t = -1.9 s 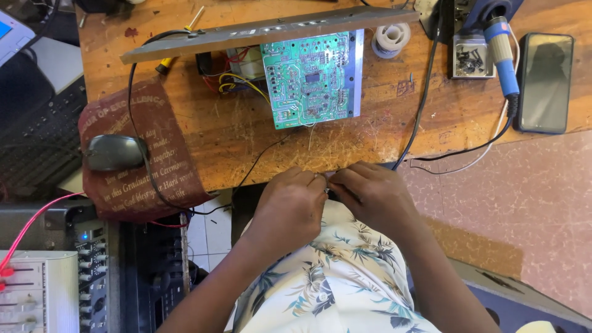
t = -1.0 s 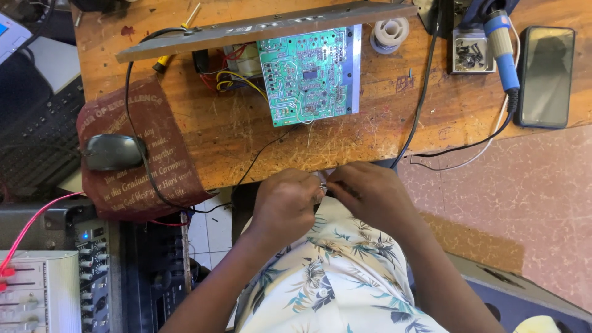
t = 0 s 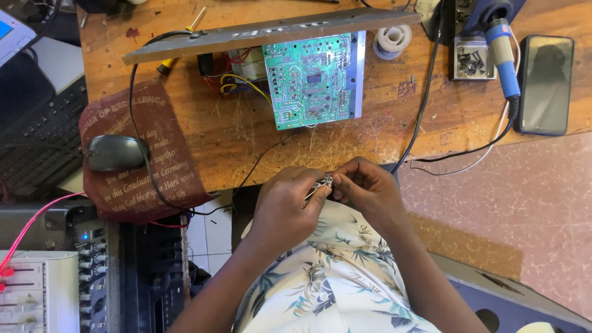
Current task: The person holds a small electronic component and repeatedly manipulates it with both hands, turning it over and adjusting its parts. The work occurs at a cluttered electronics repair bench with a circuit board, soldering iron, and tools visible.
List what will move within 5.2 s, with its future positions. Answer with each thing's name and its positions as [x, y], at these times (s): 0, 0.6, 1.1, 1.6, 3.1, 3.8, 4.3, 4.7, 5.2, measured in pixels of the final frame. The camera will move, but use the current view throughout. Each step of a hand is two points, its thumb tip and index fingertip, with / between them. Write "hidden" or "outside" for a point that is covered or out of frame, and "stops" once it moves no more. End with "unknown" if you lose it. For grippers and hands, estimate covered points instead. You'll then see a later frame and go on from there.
left hand: [330, 185]/[327, 174] [327, 186]/[326, 175] [324, 184]/[327, 174] [328, 183]/[326, 174] [327, 183]/[326, 173] [324, 184]/[324, 178] [319, 176]/[321, 175] [330, 181]/[333, 175] [324, 182]/[326, 172]

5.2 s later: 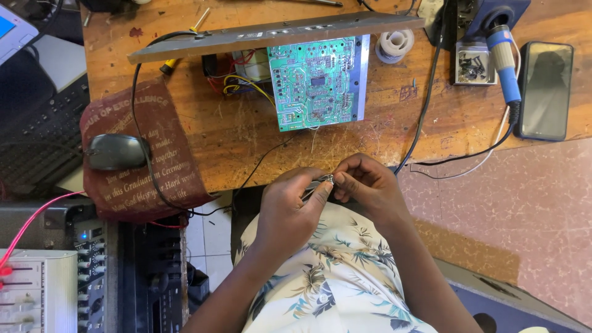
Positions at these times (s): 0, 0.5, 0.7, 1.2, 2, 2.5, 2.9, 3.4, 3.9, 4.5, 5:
silver metal nail clipper: [320, 182] [322, 190] [324, 191] [326, 192] [326, 189] [310, 165] [311, 163] [314, 166] [302, 185] [319, 197] [320, 193]
left hand: [326, 184]/[328, 174] [328, 192]/[333, 183] [325, 191]/[332, 185] [328, 192]/[332, 187] [330, 189]/[334, 187] [304, 159]/[323, 168] [306, 157]/[323, 165] [307, 160]/[325, 169] [297, 176]/[309, 192] [311, 202]/[327, 196] [323, 203]/[318, 188]
right hand: [336, 176]/[337, 173] [365, 161]/[353, 168] [369, 157]/[361, 169] [383, 157]/[383, 173] [390, 154]/[391, 168] [384, 154]/[384, 168] [382, 155]/[382, 170] [383, 155]/[382, 169] [357, 190]/[363, 176] [359, 185]/[340, 181] [339, 204]/[337, 183]

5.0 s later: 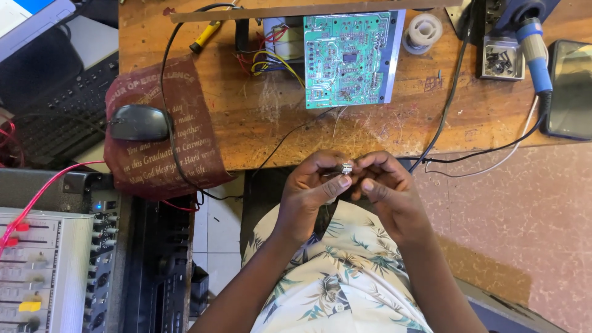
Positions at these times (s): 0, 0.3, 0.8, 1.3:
left hand: [348, 178]/[343, 164] [354, 181]/[351, 161] [348, 172]/[349, 153] [341, 169]/[345, 159]
right hand: [362, 184]/[361, 165] [335, 195]/[339, 165] [373, 173]/[350, 177] [345, 184]/[339, 171]

